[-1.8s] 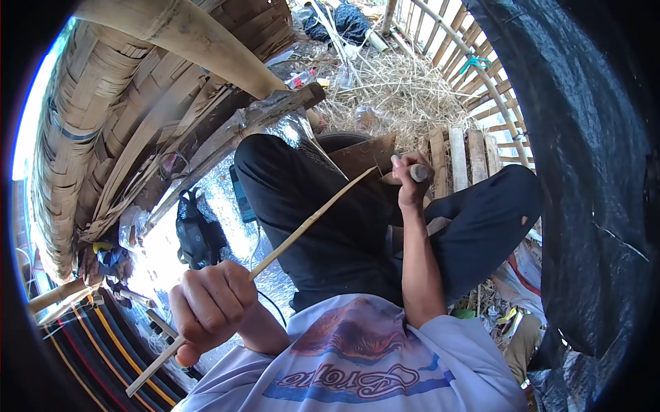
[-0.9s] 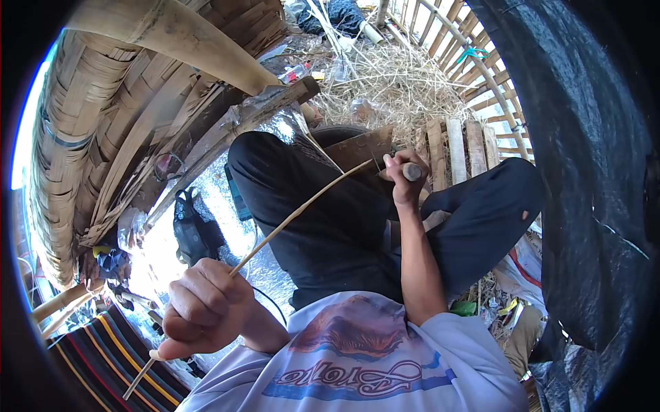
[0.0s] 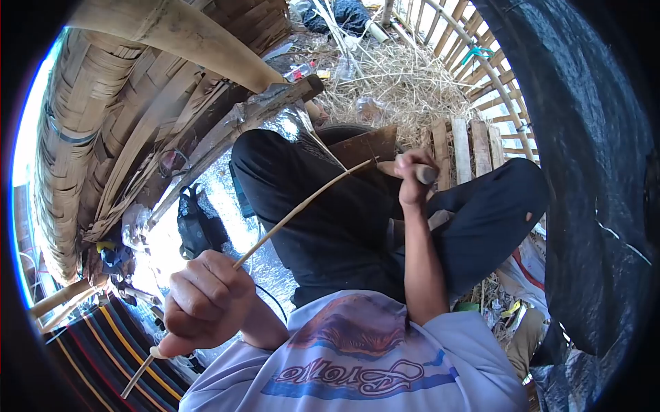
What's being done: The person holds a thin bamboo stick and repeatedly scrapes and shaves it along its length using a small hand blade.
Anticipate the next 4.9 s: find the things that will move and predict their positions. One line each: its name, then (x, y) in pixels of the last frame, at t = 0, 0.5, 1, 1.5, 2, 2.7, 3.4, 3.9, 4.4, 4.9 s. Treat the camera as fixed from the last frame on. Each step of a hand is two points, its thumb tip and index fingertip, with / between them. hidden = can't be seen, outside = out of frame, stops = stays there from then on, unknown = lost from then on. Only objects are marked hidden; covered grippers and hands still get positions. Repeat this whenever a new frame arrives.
thin bamboo stick: (262, 241) (258, 236) (264, 222) (264, 236) (262, 236) (252, 224) (255, 228) (253, 216) (253, 222) (261, 239)
wooden-handled knife: (402, 170) (402, 168) (402, 174) (405, 169) (403, 166) (405, 171) (402, 177) (405, 170) (403, 173) (386, 179)
left hand: (158, 356)/(204, 326) (152, 351)/(198, 321) (154, 343)/(196, 313) (156, 355)/(202, 322) (155, 353)/(201, 320) (135, 316)/(181, 299) (143, 325)/(188, 307) (133, 295)/(172, 290) (137, 298)/(176, 294) (156, 334)/(196, 313)
right hand: (400, 158)/(405, 161) (391, 154)/(400, 161) (404, 166)/(407, 171) (404, 158)/(409, 163) (386, 157)/(393, 162) (406, 152)/(412, 162) (394, 155)/(398, 167) (409, 147)/(412, 158) (406, 153)/(410, 161) (367, 165)/(377, 169)

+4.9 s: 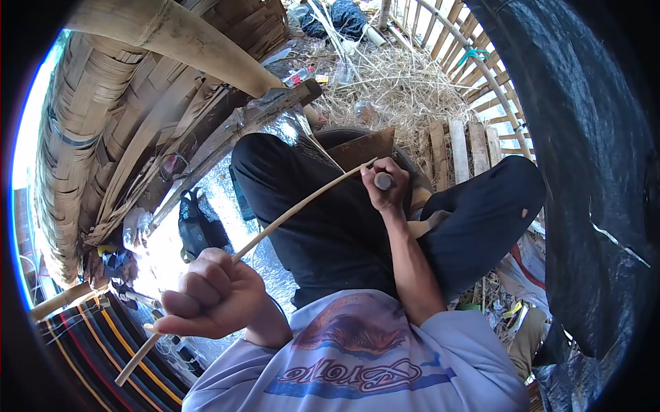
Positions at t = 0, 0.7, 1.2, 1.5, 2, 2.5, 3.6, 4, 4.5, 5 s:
thin bamboo stick: (260, 237) (254, 218) (253, 226) (256, 226) (258, 224) (256, 225) (252, 222) (256, 222) (250, 216) (258, 226)
wooden-handled knife: (383, 180) (397, 174) (402, 179) (403, 180) (397, 178) (398, 180) (402, 177) (399, 176) (414, 173) (399, 175)
left hand: (157, 328)/(197, 309) (146, 303)/(187, 290) (145, 306)/(187, 296) (145, 307)/(188, 296) (143, 296)/(187, 288) (145, 304)/(188, 297) (141, 316)/(176, 284) (142, 322)/(181, 290) (137, 309)/(173, 281) (155, 330)/(190, 296)
right hand: (364, 166)/(374, 170) (410, 156)/(409, 164) (414, 161)/(412, 167) (410, 162)/(409, 169) (391, 160)/(394, 166) (400, 160)/(403, 171) (410, 154)/(412, 163) (386, 158)/(391, 167) (422, 141)/(424, 156) (409, 159)/(409, 166)

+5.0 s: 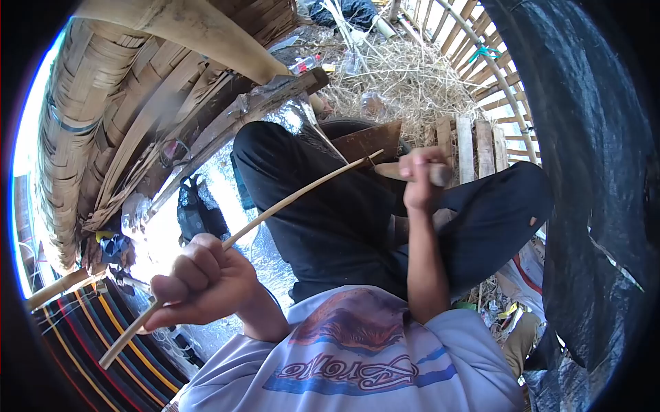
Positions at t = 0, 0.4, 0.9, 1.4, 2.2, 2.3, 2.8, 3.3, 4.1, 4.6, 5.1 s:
thin bamboo stick: (258, 220) (262, 220) (256, 227) (252, 225) (244, 221) (248, 222) (249, 224) (244, 224) (251, 221) (244, 219) (246, 221)
left hand: (150, 328)/(185, 293) (149, 334)/(189, 296) (152, 339)/(193, 299) (138, 318)/(181, 291) (136, 314)/(177, 282) (134, 315)/(179, 283) (138, 323)/(182, 288) (137, 318)/(179, 287) (137, 319)/(180, 286) (130, 306)/(175, 279) (131, 310)/(178, 281)
right hand: (417, 156)/(417, 163) (400, 153)/(404, 159) (411, 145)/(416, 154) (404, 146)/(407, 153) (399, 143)/(406, 155) (398, 141)/(405, 152) (392, 143)/(398, 150) (399, 146)/(405, 157) (393, 146)/(401, 156) (402, 144)/(409, 156) (402, 145)/(409, 154)

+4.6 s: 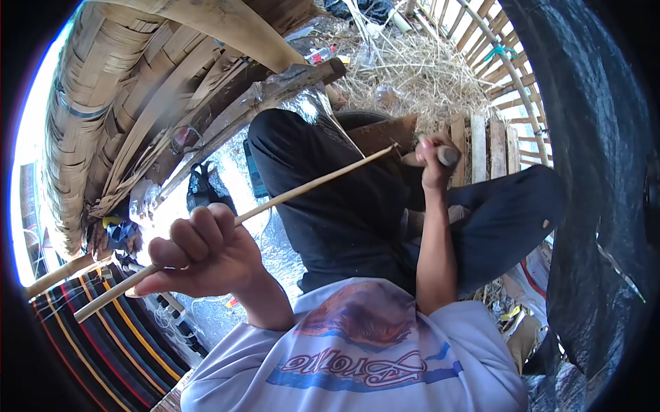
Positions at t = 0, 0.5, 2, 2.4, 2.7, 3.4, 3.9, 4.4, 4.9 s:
right hand: (420, 138)/(426, 150) (421, 139)/(427, 149) (419, 139)/(426, 147) (423, 138)/(429, 142) (426, 143)/(430, 147) (405, 143)/(415, 151) (425, 140)/(428, 147) (414, 139)/(421, 150) (421, 145)/(427, 156)

